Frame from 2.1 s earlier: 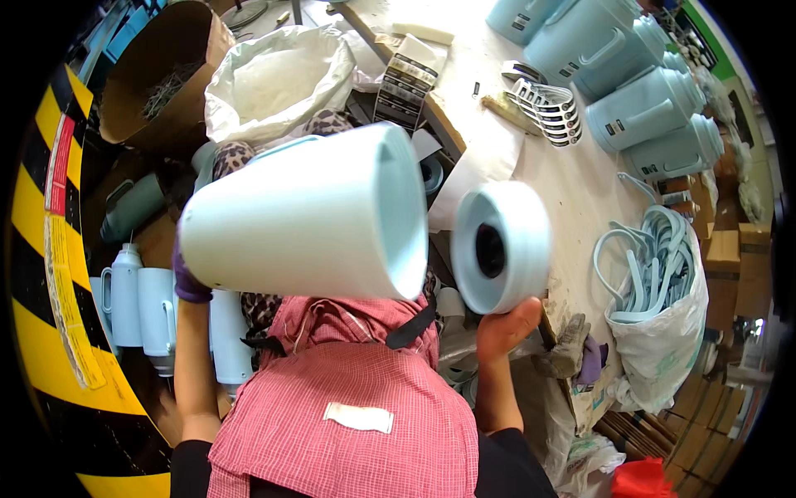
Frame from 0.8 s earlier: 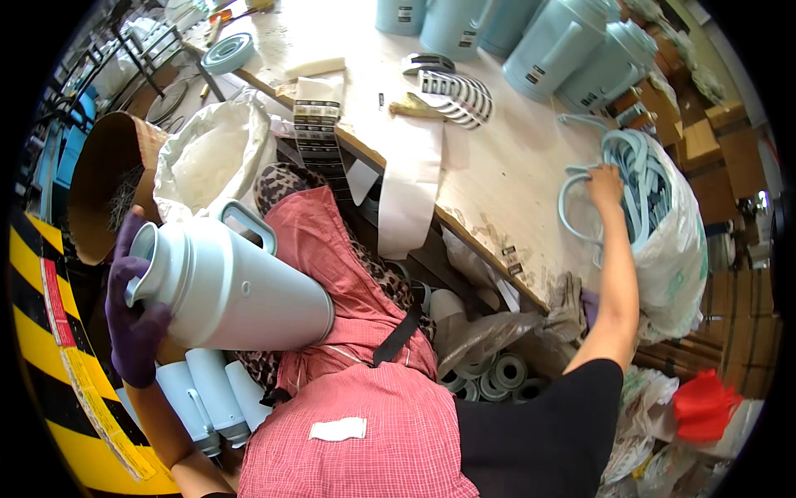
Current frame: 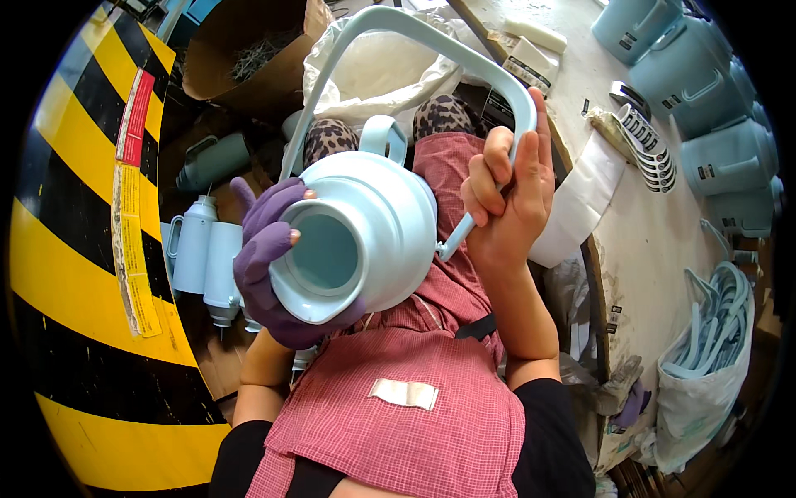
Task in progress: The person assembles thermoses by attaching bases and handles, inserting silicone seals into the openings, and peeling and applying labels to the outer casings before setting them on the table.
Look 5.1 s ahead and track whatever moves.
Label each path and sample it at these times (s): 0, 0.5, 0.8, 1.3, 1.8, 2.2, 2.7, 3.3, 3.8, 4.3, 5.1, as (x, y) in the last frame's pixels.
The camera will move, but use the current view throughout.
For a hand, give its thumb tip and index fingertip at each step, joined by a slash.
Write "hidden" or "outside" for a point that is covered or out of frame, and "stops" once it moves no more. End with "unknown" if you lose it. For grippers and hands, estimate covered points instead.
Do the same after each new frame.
light blue thermos casing: (361, 237) (389, 288) (361, 289) (307, 281) (546, 146) (749, 298) (724, 191) stops
light blue thermos casing: (293, 295) (293, 295) (293, 295) (293, 295) (293, 295) (293, 295) (290, 265) (347, 149) (347, 226) (343, 227) (232, 160)
round light blue thermos base: hidden hidden (345, 192) (321, 191) (455, 311) (686, 229) (667, 202) stops
light blue U-shaped handle: (429, 35) (377, 100) (398, 117) (398, 95) (483, 254) (710, 262) (707, 233) (698, 188) stops
thin plastic sprue: hidden hidden hidden hidden hidden hidden hidden (199, 183) (353, 203) (362, 261) hidden
left hand: (373, 292)/(293, 230) (337, 230)/(354, 194) (357, 248)/(363, 225) (333, 287)/(344, 218) (363, 161)/(379, 135) (302, 228)/(301, 220) (296, 245)/(281, 251) (223, 276)/(172, 255) (368, 275)/(313, 84) (361, 273)/(311, 99) (173, 191)/(151, 186)
right hand: (540, 137)/(532, 89) (508, 168)/(499, 123) (500, 194)/(520, 138) (557, 221)/(517, 136) (610, 161)/(581, 128) (722, 335)/(725, 323) (733, 256)/(735, 262) (485, 158)/(476, 149) (365, 261)/(333, 177) (346, 266)/(388, 222) (392, 72)/(388, 70)

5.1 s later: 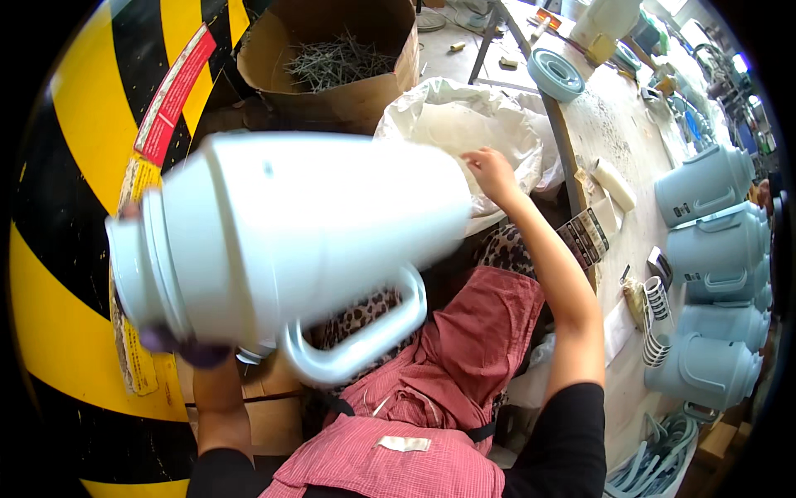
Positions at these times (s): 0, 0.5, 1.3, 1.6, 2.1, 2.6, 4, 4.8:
light blue thermos casing: (292, 237) (463, 337) (456, 343) (464, 349) (457, 346) (462, 343) (428, 292) (437, 285)
translucent silicone seal ring: hidden (480, 169) (476, 348) (484, 350) (471, 356) (473, 341) hidden hidden
black rectangular info label: hidden hidden hidden hidden hidden hidden (592, 244) (437, 374)
strip of black info labels: (586, 237) (586, 237) (586, 237) (586, 237) (586, 237) (586, 237) (566, 243) (569, 254)
left hand: (210, 257)/(181, 241) (467, 419)/(457, 397) (465, 407)/(439, 350) (474, 406)/(448, 363) (472, 412)/(449, 356) (483, 392)/(455, 347) (414, 171)/(417, 157) (421, 382)/(435, 367)
right hand: (468, 165)/(464, 160) (486, 183)/(488, 182) (489, 358)/(489, 336) (498, 358)/(498, 335) (481, 370)/(484, 344) (480, 364)/(490, 359) (603, 242)/(607, 239) (449, 369)/(459, 349)

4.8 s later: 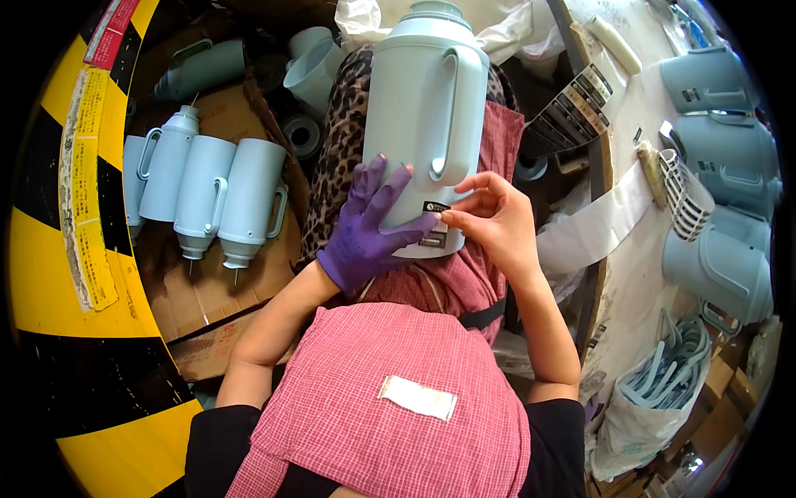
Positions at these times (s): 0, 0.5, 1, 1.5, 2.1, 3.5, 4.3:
light blue thermos casing: (425, 131) (390, 148) (401, 141) (429, 132) (429, 132) (429, 132) (424, 143)
black rectangular info label: (434, 224) (470, 253) hidden hidden hidden hidden hidden
narrow black brand label: hidden hidden hidden hidden (632, 225) (456, 119) (444, 88)
left hand: (417, 238)/(430, 213) (315, 172)/(283, 80) outside (583, 211)/(615, 194) (558, 249)/(595, 234) (425, 104)/(421, 106) (427, 79)/(402, 83)
right hand: (448, 215)/(457, 191) (472, 194)/(459, 144) (575, 235)/(598, 219) (632, 184)/(654, 168) (651, 196)/(663, 184) (486, 118)/(490, 111) (465, 92)/(471, 94)

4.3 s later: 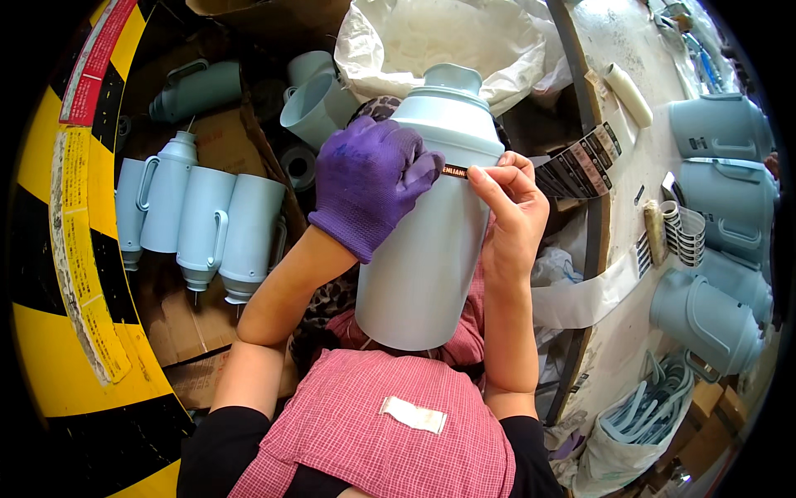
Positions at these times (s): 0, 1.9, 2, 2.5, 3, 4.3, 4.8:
light blue thermos casing: (425, 218) (438, 233) (437, 247) (418, 263) (437, 153) (466, 230) (512, 265)
round light blue thermos base: hidden hidden hidden hidden (502, 433) (649, 305) (626, 336)
narrow black brand label: (450, 171) (443, 210) (445, 227) (406, 246) (273, 130) (352, 246) (403, 325)
left hand: (433, 158)/(406, 161) (498, 98)/(494, 79) (519, 117)/(522, 86) (512, 144)/(487, 110) (310, 90)/(336, 63) (343, 193)/(366, 173) (327, 220)/(339, 184)
right hand: (472, 174)/(478, 175) (469, 401)/(465, 406) (466, 390)/(462, 392) (483, 376)/(481, 376) (517, 439)/(525, 427) (628, 316)/(652, 305) (601, 368)/(621, 334)

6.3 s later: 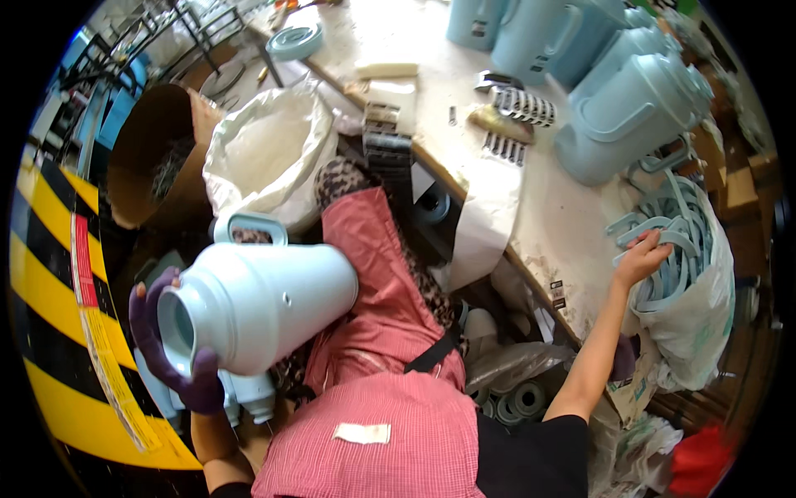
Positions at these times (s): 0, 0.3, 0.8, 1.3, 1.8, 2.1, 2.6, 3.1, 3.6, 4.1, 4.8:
light blue thermos casing: (261, 305) (238, 309) (235, 302) (267, 337) (272, 335) (274, 335) (294, 337) (303, 361) (292, 353) (294, 145) outside
light blue thermos casing: (255, 392) (255, 392) (255, 392) (255, 392) (255, 392) (255, 392) (255, 392) (255, 392) (255, 392) (255, 392) (251, 368)
round light blue thermos base: (350, 279) (334, 278) (332, 273) (310, 279) (296, 266) (292, 265) (264, 280) (244, 290) (232, 297) (330, 291) (370, 147)
light blue U-shaped handle: (659, 230) (661, 227) (665, 232) (686, 285) (267, 169) (267, 194) (272, 192) (231, 220) (243, 211) (319, 248) hidden
left hand: (202, 353)/(135, 279) (191, 350)/(137, 289) (179, 342)/(137, 282) (306, 396)/(217, 345) (322, 394)/(229, 346) (324, 385)/(240, 347) (179, 365)/(168, 320) (258, 355)/(253, 338) (244, 384)/(233, 335) (220, 264)/(214, 239) (246, 333)/(240, 326)
right hand: (655, 230)/(658, 229) (655, 225)/(658, 229) (668, 234)/(664, 229) (620, 269)/(597, 245) (374, 193)/(358, 237) (355, 196)/(342, 232) (369, 204)/(355, 244) (342, 283)/(355, 283) (375, 295)/(353, 284) (343, 90)/(329, 105) outside

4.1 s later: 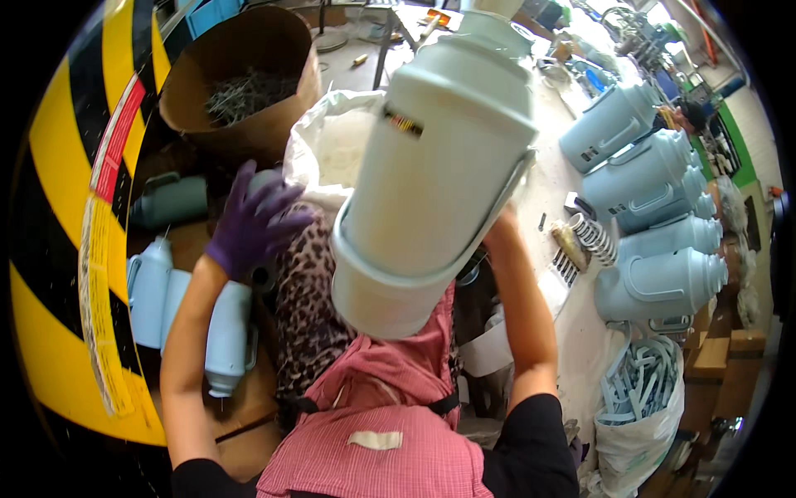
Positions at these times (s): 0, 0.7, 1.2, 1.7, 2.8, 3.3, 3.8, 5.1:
light blue thermos casing: (435, 181) (618, 127) (604, 130) stops
light blue thermos casing: (229, 334) (232, 338) (281, 195) (317, 349) (178, 58) (206, 230) (355, 293) (369, 297)
round light blue thermos base: (377, 319) (503, 215) (567, 156) stops
thin plastic sprue: hidden hidden hidden (336, 293) (358, 88) hidden hidden hidden
translucent silicone seal ring: hidden hidden hidden hidden hidden hidden (383, 230) (379, 299)
left hand: (287, 240)/(303, 215) (241, 300)/(238, 289) (330, 326)/(254, 321) (301, 387)/(319, 252) (231, 29)/outside (129, 326)/(105, 217) (354, 331)/(356, 262) (377, 328)/(359, 301)
right hand: (496, 160)/(473, 160) (602, 108)/(618, 116) (393, 237)/(391, 229) (423, 339)/(441, 251) (369, 110)/(367, 94) (377, 158)/(377, 156) (404, 249)/(416, 241) (394, 314)/(403, 312)

